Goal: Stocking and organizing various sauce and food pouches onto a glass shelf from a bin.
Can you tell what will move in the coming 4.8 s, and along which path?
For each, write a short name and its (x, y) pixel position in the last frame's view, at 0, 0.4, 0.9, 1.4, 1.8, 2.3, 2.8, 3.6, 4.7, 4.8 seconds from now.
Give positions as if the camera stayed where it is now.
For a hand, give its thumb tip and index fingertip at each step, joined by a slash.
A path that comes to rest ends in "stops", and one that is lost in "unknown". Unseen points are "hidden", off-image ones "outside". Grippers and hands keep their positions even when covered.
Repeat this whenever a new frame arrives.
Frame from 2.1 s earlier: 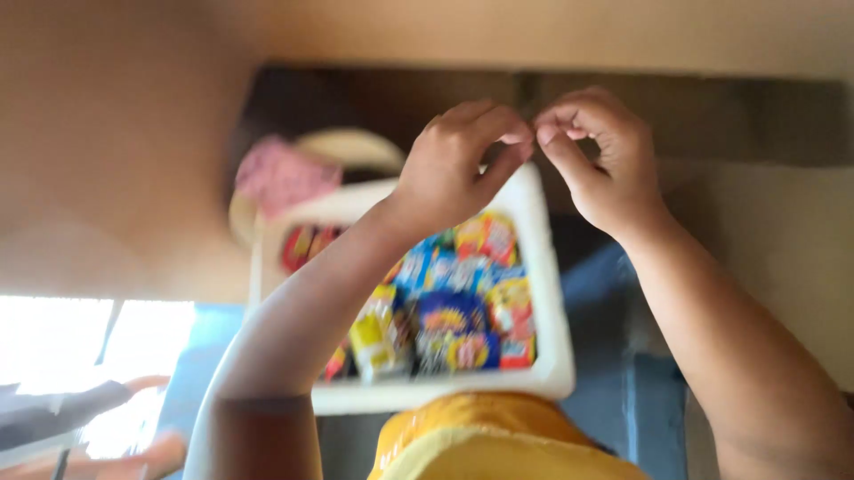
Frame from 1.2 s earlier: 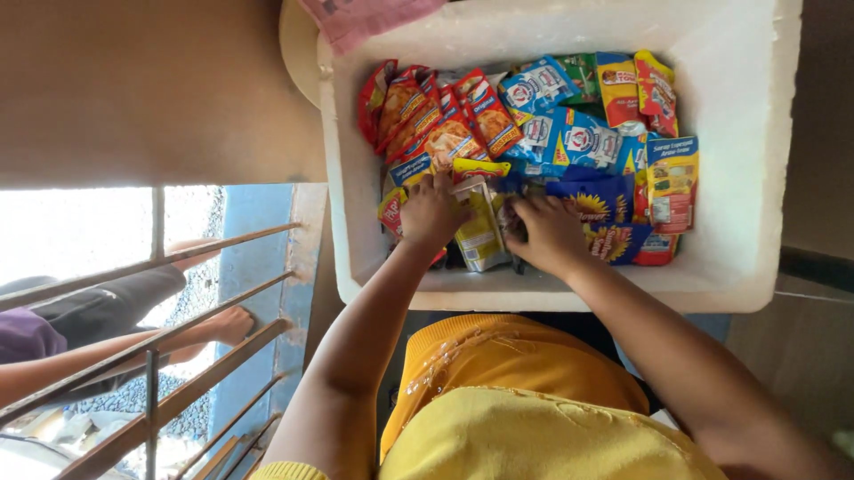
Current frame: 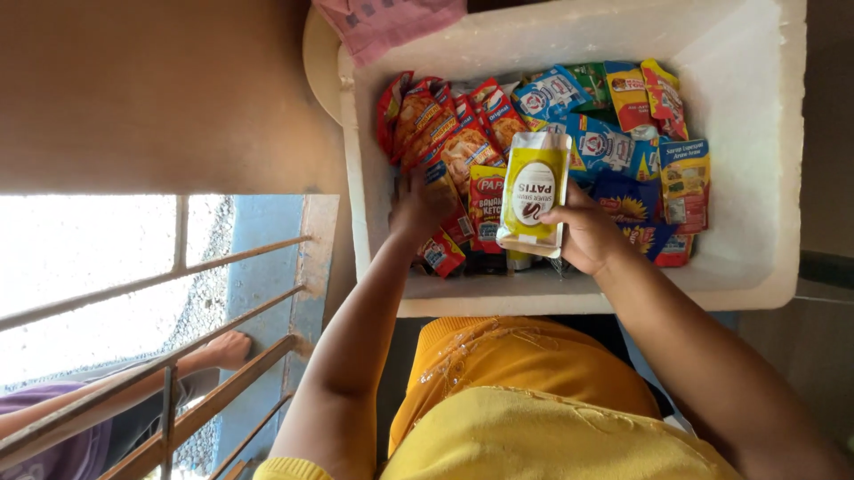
yellow-green Patis fish sauce pouch: (534, 193) (521, 210) (534, 182) outside hidden hidden hidden hidden hidden hidden
left hand: (452, 200)/(428, 165) (517, 174)/(505, 148) (525, 129)/(506, 136) outside unknown
right hand: (540, 217)/(533, 172) (533, 197)/(521, 188) (565, 199)/(565, 213) outside unknown

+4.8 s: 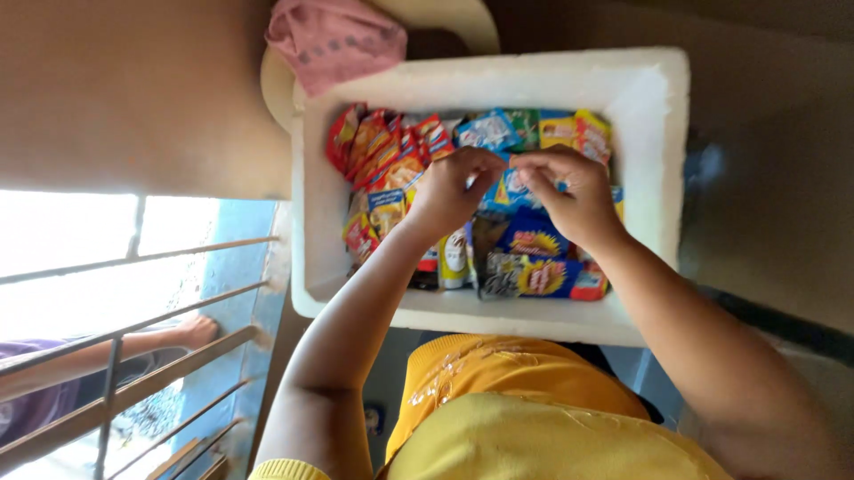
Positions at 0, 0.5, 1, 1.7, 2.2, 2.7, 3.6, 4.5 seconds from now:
yellow-green Patis fish sauce pouch: (455, 256) (455, 256) (455, 256) (460, 201) (474, 216) (572, 158) hidden hidden
blue sunflower seeds packet: (530, 240) (497, 218) (520, 182) (514, 214) stops
left hand: (495, 179)/(502, 167) (455, 214)/(456, 187) (451, 226)/(447, 205) (414, 186)/(408, 182) (433, 197)/(412, 187) (486, 177)/(482, 139) unknown
right hand: (522, 176)/(517, 163) (472, 206)/(479, 198) (532, 169)/(561, 138) (487, 198)/(477, 189) (493, 201)/(495, 190) (693, 118)/(687, 82) unknown

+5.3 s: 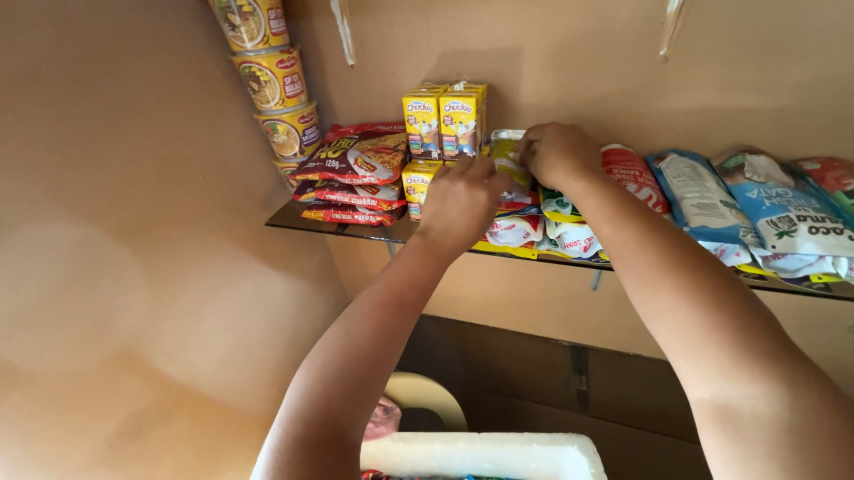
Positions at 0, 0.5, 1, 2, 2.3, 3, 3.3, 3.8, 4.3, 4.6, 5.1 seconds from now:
yellow-green Patis fish sauce pouch: (510, 165) (505, 160) hidden hidden hidden hidden (539, 166) stops
red and yellow Papa banana ketchup pouch: outside outside outside (486, 467) (488, 464) (527, 425) (546, 380) (587, 179) (573, 149) (572, 158) (581, 149)
left hand: (495, 193)/(500, 186) (493, 195)/(499, 176) (512, 345)/(509, 334) (478, 460)/(473, 454) (470, 426)/(464, 419) (483, 462)/(479, 461) (498, 423)/(494, 395) (541, 210)/(532, 186) (547, 144)/(541, 142) (535, 155)/(532, 150) (554, 138)/(550, 137)
right hand: (522, 158)/(524, 153) (519, 149)/(525, 148) (518, 345)/(518, 340) (475, 479)/(514, 428) (495, 474)/(492, 456) (565, 421)/(539, 417) (590, 378)/(565, 381) (629, 186)/(645, 170) (599, 157)/(589, 148) (589, 168)/(584, 157) (606, 147)/(605, 143)

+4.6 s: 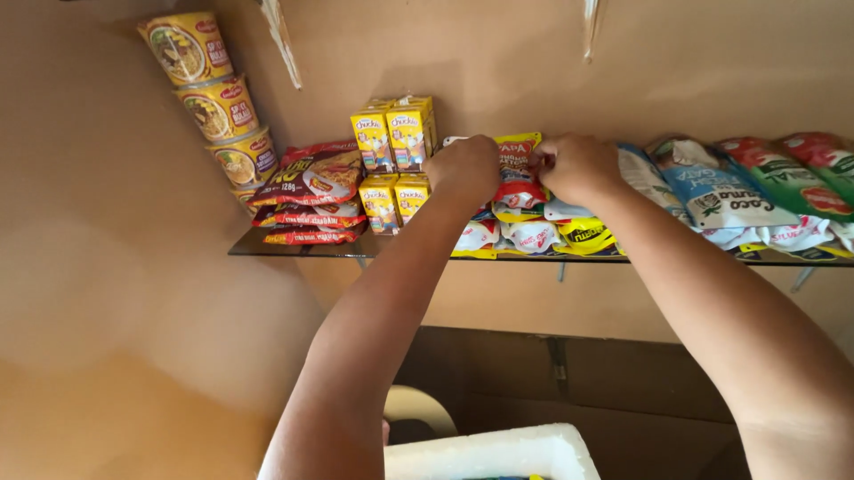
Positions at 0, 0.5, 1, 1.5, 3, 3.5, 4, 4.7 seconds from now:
blue, yellow and red Sarap Espesyal sauce pouch: hidden hidden hidden outside (426, 438) (471, 409) (582, 216) (590, 161)
left hand: (483, 169)/(481, 163) (496, 151)/(493, 150) (459, 372)/(456, 363) outside (430, 477)/(434, 476) (462, 427)/(458, 424) (548, 242)/(554, 235) (551, 158)/(553, 156)
right hand: (540, 175)/(535, 163) (551, 154)/(549, 150) (483, 360)/(488, 364) outside (481, 460)/outside (515, 433)/(515, 446) (622, 237)/(623, 236) (599, 158)/(598, 157)

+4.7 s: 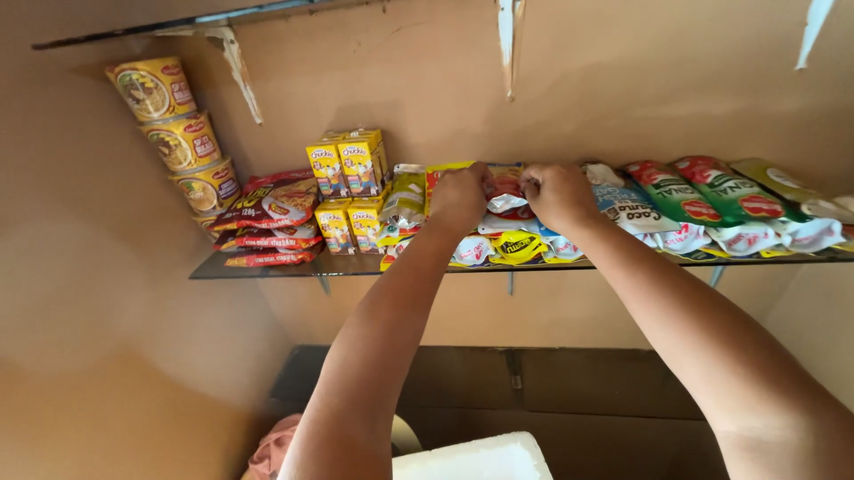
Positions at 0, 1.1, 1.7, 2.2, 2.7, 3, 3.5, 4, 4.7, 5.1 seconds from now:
red and yellow Papa banana ketchup pouch: outside outside outside outside outside outside outside (416, 443) (576, 183) (578, 168)
left hand: (484, 184)/(486, 182) (475, 307)/(471, 297) outside outside outside (399, 476)/(405, 479) outside (395, 467)/outside (539, 214)/(531, 197) (547, 163)/(547, 141)
right hand: (523, 184)/(522, 183) (482, 297)/(483, 294) outside outside (446, 478)/(437, 476) outside (470, 467)/(453, 463) outside (617, 226)/(627, 244) (604, 167)/(613, 178)

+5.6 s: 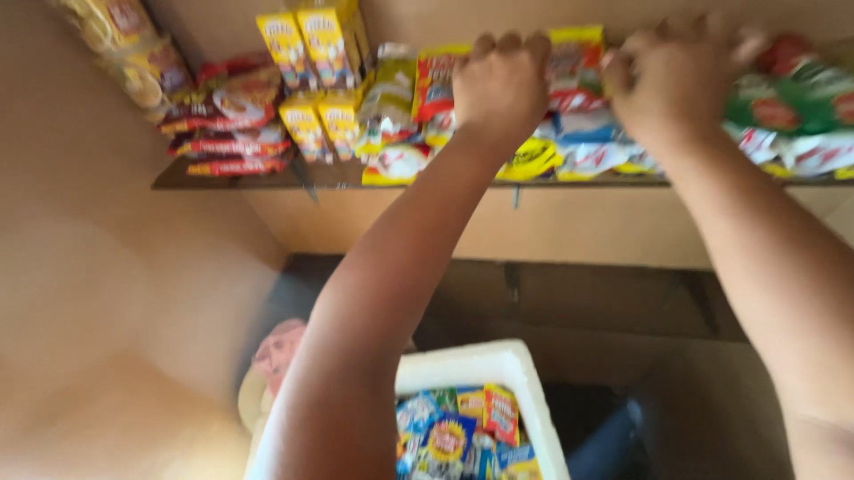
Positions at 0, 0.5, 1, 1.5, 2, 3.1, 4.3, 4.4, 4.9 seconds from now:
red and yellow Papa banana ketchup pouch: (500, 415) (500, 415) (500, 415) (471, 366) (441, 417) (469, 379) (653, 51) (653, 54) (653, 37)
blue sunflower seeds packet: (444, 448) (444, 448) (442, 395) (434, 418) hidden hidden hidden hidden hidden
yellow and red Mang Tomas sauce pouch: (471, 404) (471, 404) (471, 404) (450, 369) (438, 393) hidden hidden hidden (475, 411)
left hand: (534, 77)/(532, 57) (471, 305)/(478, 295) (478, 455)/(477, 417) (463, 431)/(460, 424) (453, 415)/(450, 408) (451, 386)/(442, 386) (621, 63)/(625, 40) (621, 63)/(628, 46) (624, 77)/(627, 67)
right hand: (630, 67)/(635, 68) (511, 297)/(519, 303) (501, 410)/(502, 383) (490, 399)/(492, 386) (436, 445)/(437, 432) (533, 319)/(522, 328) (682, 37)/(672, 32) (681, 37)/(672, 30) (694, 43)/(690, 38)

